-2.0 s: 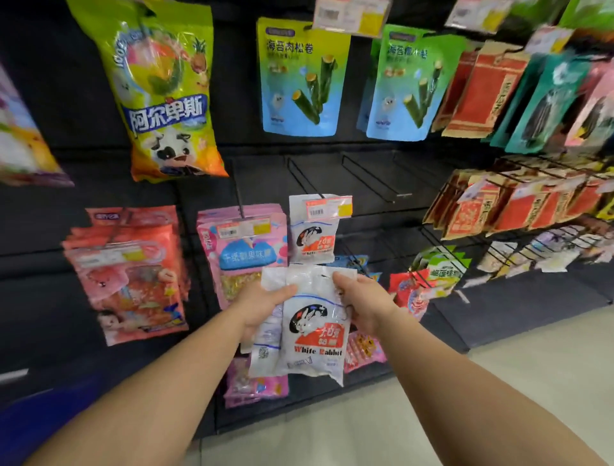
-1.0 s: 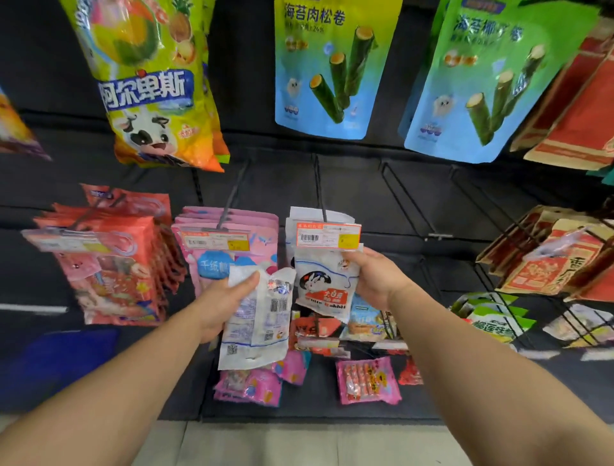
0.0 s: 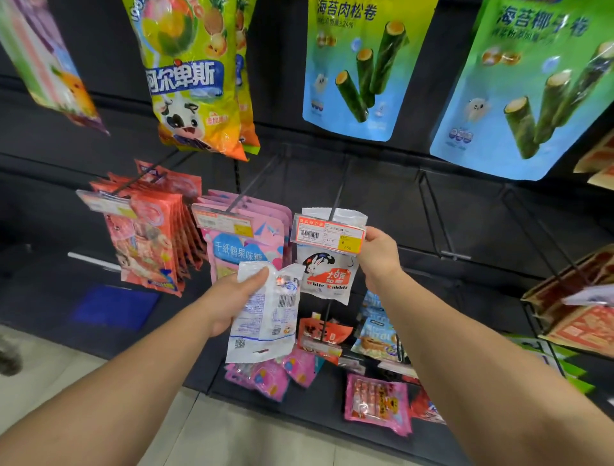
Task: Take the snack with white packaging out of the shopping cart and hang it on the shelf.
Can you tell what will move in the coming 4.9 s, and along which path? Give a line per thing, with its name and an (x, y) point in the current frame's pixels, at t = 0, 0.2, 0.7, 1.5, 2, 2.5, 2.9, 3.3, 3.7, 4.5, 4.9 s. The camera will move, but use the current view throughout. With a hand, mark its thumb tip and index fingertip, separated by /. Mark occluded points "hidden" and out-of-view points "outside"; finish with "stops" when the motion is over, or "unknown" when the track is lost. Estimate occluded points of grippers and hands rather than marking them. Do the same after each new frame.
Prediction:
white White Rabbit candy bag: (265, 313) (280, 311) (323, 314) (308, 328) (316, 270) (320, 268) (330, 265) stops
left hand: (269, 269)/(274, 273) (286, 270)/(291, 278) (323, 307)/(329, 302) (298, 302)/(297, 298) (304, 245)/(305, 246) (313, 235)/(311, 241) (282, 291)/(273, 283) (98, 328)/(80, 311) outside outside outside
right hand: (341, 236)/(341, 235) (350, 260)/(362, 258) (329, 315)/(317, 330) (320, 294)/(315, 296) (341, 246)/(340, 245) (349, 233)/(344, 235) (320, 311)/(329, 313) (123, 319)/(134, 294) outside outside outside

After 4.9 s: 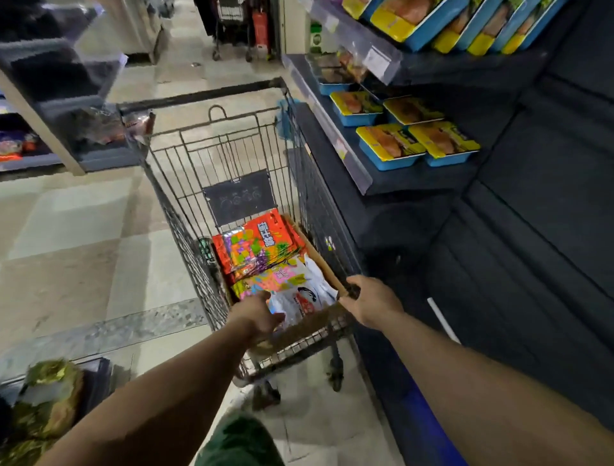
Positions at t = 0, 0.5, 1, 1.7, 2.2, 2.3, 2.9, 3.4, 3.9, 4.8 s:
white White Rabbit candy bag: (301, 301) (301, 301) (301, 294) (300, 318) (314, 308) (328, 320) hidden hidden hidden hidden
white White Rabbit candy bag: hidden hidden hidden (301, 302) (298, 268) (307, 274) hidden hidden hidden hidden
left hand: (285, 314)/(268, 294) (290, 287)/(284, 280) (287, 295)/(288, 296) (302, 302)/(296, 297) (289, 277)/(301, 273) (300, 281)/(308, 279) unknown
right hand: (341, 295)/(347, 282) (303, 291)/(316, 291) (306, 294)/(319, 300) (322, 307)/(315, 313) (341, 294)/(338, 303) (358, 302)/(359, 316) unknown

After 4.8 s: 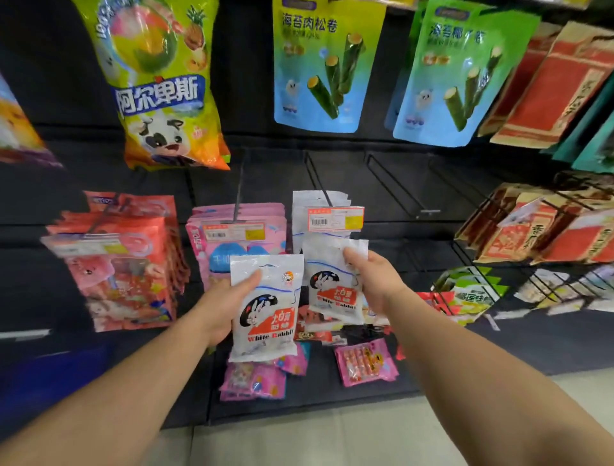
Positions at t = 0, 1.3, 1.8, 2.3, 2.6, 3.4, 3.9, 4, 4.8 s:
white White Rabbit candy bag: (335, 278) (334, 250) (329, 251) (324, 222) hidden hidden hidden hidden hidden
white White Rabbit candy bag: (265, 307) (285, 293) (280, 292) (321, 282) (327, 258) (325, 253) (325, 248) (325, 248) hidden
left hand: (261, 273)/(268, 274) (280, 262)/(284, 265) (274, 262)/(279, 264) (316, 254)/(319, 258) (304, 237)/(309, 232) (312, 231)/(308, 227) (304, 285)/(287, 272) (282, 303)/(268, 286) outside
right hand: (344, 250)/(338, 253) (335, 224)/(330, 222) (333, 228)/(333, 224) (345, 244)/(341, 246) (347, 228)/(340, 227) (341, 231)/(341, 226) (334, 267)/(349, 265) (319, 287)/(331, 283) outside

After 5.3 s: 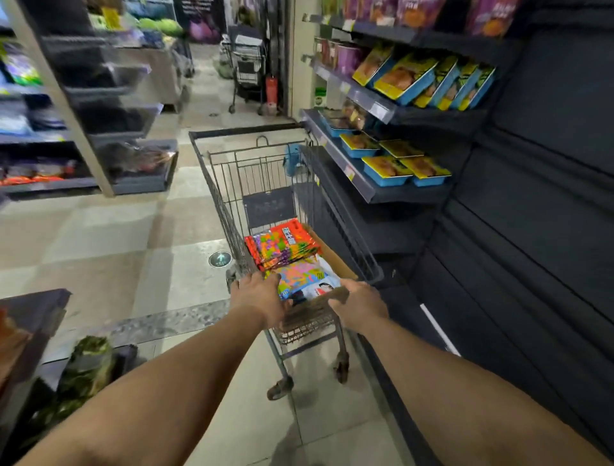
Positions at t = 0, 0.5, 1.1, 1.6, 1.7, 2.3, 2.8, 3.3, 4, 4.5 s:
white White Rabbit candy bag: (323, 286) (323, 286) (323, 286) (323, 286) (324, 287) (325, 298) (322, 299) (319, 298) (374, 292) outside
white White Rabbit candy bag: hidden hidden hidden hidden hidden (325, 277) (326, 281) (324, 266) (356, 241) outside
colorful gummy worm bag: (300, 277) (300, 277) (300, 277) (300, 277) (300, 277) (303, 266) (305, 265) (305, 265) hidden hidden
left hand: (292, 298)/(277, 276) (301, 250)/(291, 236) (314, 244)/(318, 236) (317, 264)/(332, 264) (320, 261)/(329, 265) (321, 267)/(319, 269) (333, 281)/(330, 285) (329, 272)/(331, 274) (378, 235)/(379, 257) outside
right hand: (331, 297)/(341, 281) (343, 244)/(351, 236) (333, 248)/(340, 250) (327, 270)/(333, 274) (326, 270)/(330, 277) (336, 279)/(336, 285) (336, 285)/(332, 285) (334, 280)/(335, 287) (384, 272)/(381, 273) outside

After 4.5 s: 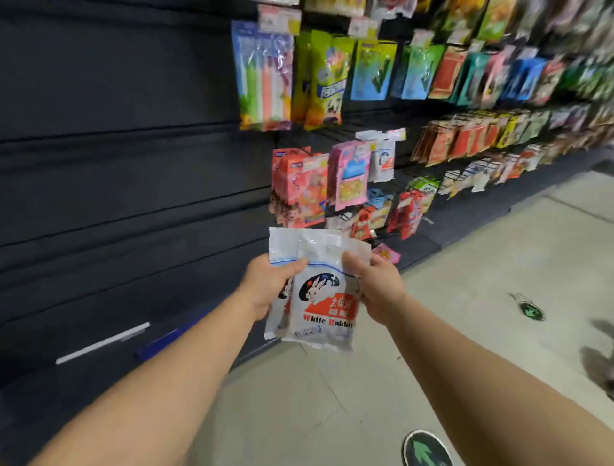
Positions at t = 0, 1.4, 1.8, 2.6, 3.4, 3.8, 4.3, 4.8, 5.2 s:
white White Rabbit candy bag: (326, 290) (396, 189) (395, 174) (386, 164) (386, 164) (384, 167) (383, 168) hidden hidden
white White Rabbit candy bag: (281, 285) (378, 176) (395, 169) (399, 164) (403, 168) (401, 168) (401, 169) (416, 152) (417, 143)
left hand: (305, 265)/(304, 259) (367, 168)/(369, 174) (375, 166)/(376, 169) (378, 162)/(377, 164) (381, 166)/(380, 169) (380, 166)/(378, 170) (381, 167)/(379, 171) (389, 157)/(388, 160) (386, 151)/(387, 149)
right hand: (340, 256)/(338, 262) (409, 163)/(403, 169) (406, 151)/(400, 157) (392, 142)/(388, 143) (391, 142)/(391, 139) (388, 144)/(390, 143) (388, 145)/(388, 146) (401, 149)/(398, 151) (399, 141)/(397, 143)

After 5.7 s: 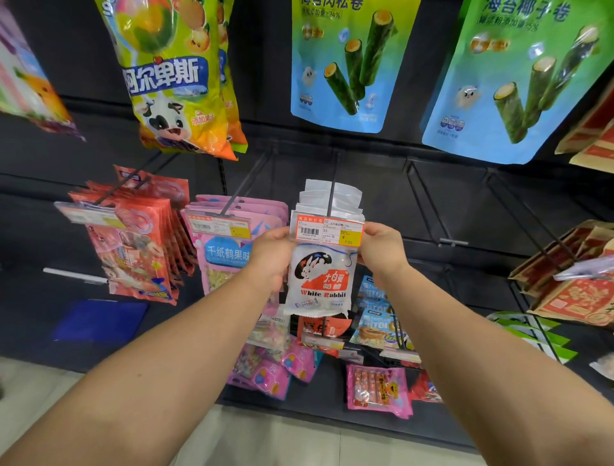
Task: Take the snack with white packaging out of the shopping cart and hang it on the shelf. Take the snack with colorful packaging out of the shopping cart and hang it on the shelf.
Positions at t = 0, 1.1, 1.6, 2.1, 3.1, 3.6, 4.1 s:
white White Rabbit candy bag: (321, 271) (240, 286) hidden hidden hidden hidden hidden
left hand: (309, 241)/(309, 234) outside outside outside outside outside outside
right hand: (344, 228)/(340, 236) outside/(26, 319) outside outside outside outside outside

